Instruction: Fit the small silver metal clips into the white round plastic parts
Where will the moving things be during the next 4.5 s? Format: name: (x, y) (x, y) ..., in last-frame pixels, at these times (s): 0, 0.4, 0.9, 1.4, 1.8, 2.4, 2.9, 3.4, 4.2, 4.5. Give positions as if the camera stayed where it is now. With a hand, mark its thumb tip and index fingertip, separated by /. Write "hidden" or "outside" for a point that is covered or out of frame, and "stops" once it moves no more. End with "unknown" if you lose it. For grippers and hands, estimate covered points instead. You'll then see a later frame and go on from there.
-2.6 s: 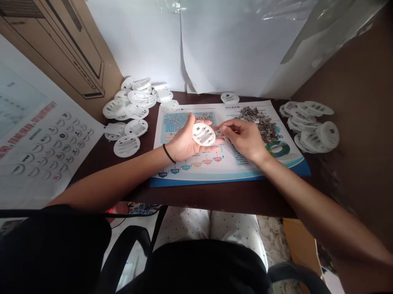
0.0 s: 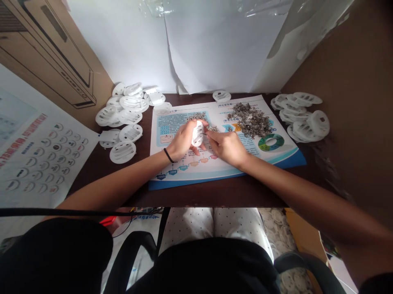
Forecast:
left hand: (197, 120)/(209, 124) (199, 119)/(210, 126) (187, 110)/(206, 121) (196, 117)/(207, 120) (196, 115)/(208, 123) (202, 120)/(211, 124) (197, 114)/(208, 123) (200, 113)/(210, 125) (205, 122)/(212, 125) (207, 121)/(213, 125)

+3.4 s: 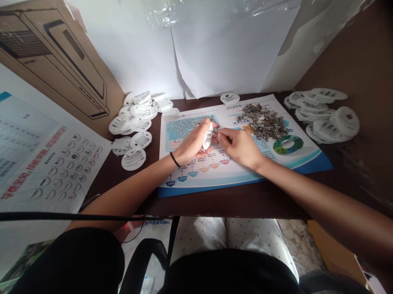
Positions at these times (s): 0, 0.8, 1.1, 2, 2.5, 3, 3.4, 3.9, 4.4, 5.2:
white round plastic part: (208, 136) (211, 143) (212, 142) (213, 132) (213, 132) (207, 129) (216, 135) (218, 137) (217, 137) (201, 130)
thin metal hand tool: (217, 134) (217, 137) (217, 136) (228, 126) (232, 123) (233, 123) (230, 125) (227, 127) (227, 127) (222, 127)
left hand: (210, 116)/(220, 128) (215, 126)/(222, 128) (216, 124)/(223, 128) (219, 142)/(218, 107) (218, 141)/(218, 113) (197, 116)/(220, 122) (205, 119)/(225, 130) (207, 120)/(224, 132) (209, 120)/(221, 130) (194, 113)/(202, 104)
right hand: (221, 137)/(219, 145) (220, 139)/(217, 150) (220, 139)/(218, 148) (223, 130)/(224, 136) (222, 127)/(221, 130) (223, 123)/(225, 131) (222, 129)/(225, 136) (220, 132)/(228, 141) (219, 132)/(222, 137) (222, 128)/(224, 134)

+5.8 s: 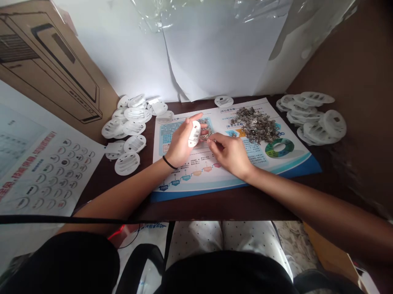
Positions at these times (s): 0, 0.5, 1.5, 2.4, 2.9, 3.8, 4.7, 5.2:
white round plastic part: (194, 134) (196, 137) (197, 139) (198, 141) (196, 138) (197, 143) (194, 136) (203, 144)
thin metal hand tool: (208, 139) (207, 140) (203, 140) (204, 141) (205, 142) (201, 144) (211, 136) (215, 134)
left hand: (189, 117)/(201, 115) (194, 123)/(206, 125) (197, 129)/(205, 133) (200, 131)/(204, 133) (195, 124)/(202, 128) (200, 131)/(204, 133) (192, 130)/(199, 127) (199, 121)/(214, 139)
right hand: (210, 141)/(206, 143) (207, 143)/(206, 151) (207, 147)/(204, 149) (207, 147)/(204, 147) (206, 147)/(205, 150) (206, 150)/(204, 152) (207, 139)/(204, 130) (212, 135)/(208, 134)

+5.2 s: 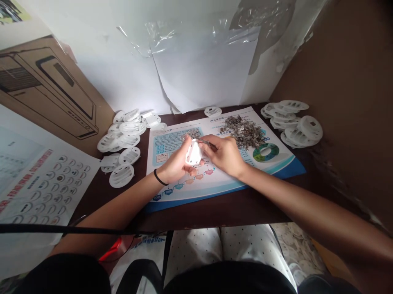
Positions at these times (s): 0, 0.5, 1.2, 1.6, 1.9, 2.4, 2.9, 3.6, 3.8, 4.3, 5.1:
white round plastic part: (193, 153) (193, 144) (185, 144) (187, 149) (185, 148) (184, 145) (183, 146) (186, 146) (188, 146) (191, 146) (196, 146)
thin metal hand tool: (204, 143) (206, 135) (203, 144) (196, 150) (200, 147) (200, 149) (198, 148) (196, 150) (197, 149) (197, 150) (206, 137)
left hand: (189, 132)/(204, 148) (189, 139)/(204, 145) (188, 140)/(195, 134) (181, 132)/(199, 140) (169, 129)/(195, 139) (178, 129)/(196, 135) (181, 132)/(192, 137) (185, 136)/(195, 139) (186, 138)/(196, 140) (191, 141)/(200, 139) (209, 159)/(195, 125)
right hand: (201, 144)/(199, 144) (208, 138)/(201, 143) (204, 146)/(204, 149) (198, 152)/(194, 157) (200, 146)/(198, 148) (198, 155)/(200, 150) (199, 151)/(200, 156) (198, 152)/(198, 157) (199, 152)/(199, 158) (199, 153)/(203, 159) (200, 141)/(210, 152)

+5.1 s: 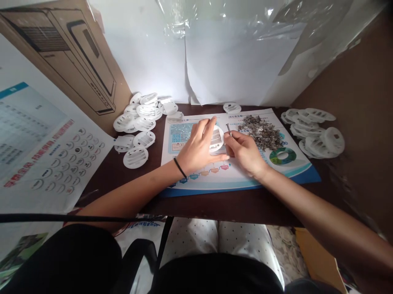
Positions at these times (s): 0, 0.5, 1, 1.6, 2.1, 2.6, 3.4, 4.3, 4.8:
white round plastic part: (216, 139) (217, 138) (216, 141) (217, 144) (217, 136) (201, 133) (201, 137) (205, 139) (205, 139)
thin metal hand tool: (229, 131) (227, 131) (227, 131) (228, 132) (225, 135) (219, 140) (217, 145) (214, 148) (213, 148)
left hand: (225, 154)/(219, 117) (225, 153)/(224, 123) (224, 154)/(221, 128) (221, 156)/(225, 134) (226, 153)/(224, 122) (192, 115)/(211, 121) (196, 117)/(207, 126) (203, 122)/(212, 131) (204, 122)/(211, 131)
right hand: (223, 134)/(229, 147) (224, 132)/(238, 143) (222, 135)/(230, 147) (225, 135)/(235, 148) (220, 137)/(225, 151) (224, 139)/(221, 140) (215, 146)/(210, 148) (213, 148)/(214, 158) (213, 149)/(212, 158)

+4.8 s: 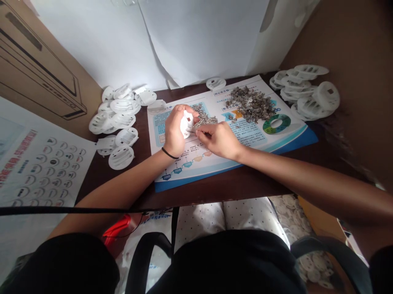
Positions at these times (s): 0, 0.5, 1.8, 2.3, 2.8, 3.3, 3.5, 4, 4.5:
white round plastic part: (187, 124) (186, 124) (192, 116) (195, 139) (189, 123) (191, 126) (193, 126) stops
thin metal hand tool: (199, 132) (199, 132) (205, 114) (205, 128) (211, 110) (207, 121) stops
left hand: (180, 104)/(191, 114) (178, 104)/(189, 112) (166, 97)/(189, 103) (194, 107)/(216, 132) (179, 100)/(203, 112) (187, 107)/(202, 114) (188, 107)/(203, 116) (192, 108)/(205, 118) (187, 106)/(205, 115)
right hand: (198, 133)/(200, 142) (198, 133)/(201, 143) (199, 119)/(205, 128) (209, 131)/(206, 132) (212, 111)/(213, 119) (206, 122)/(203, 127) stops

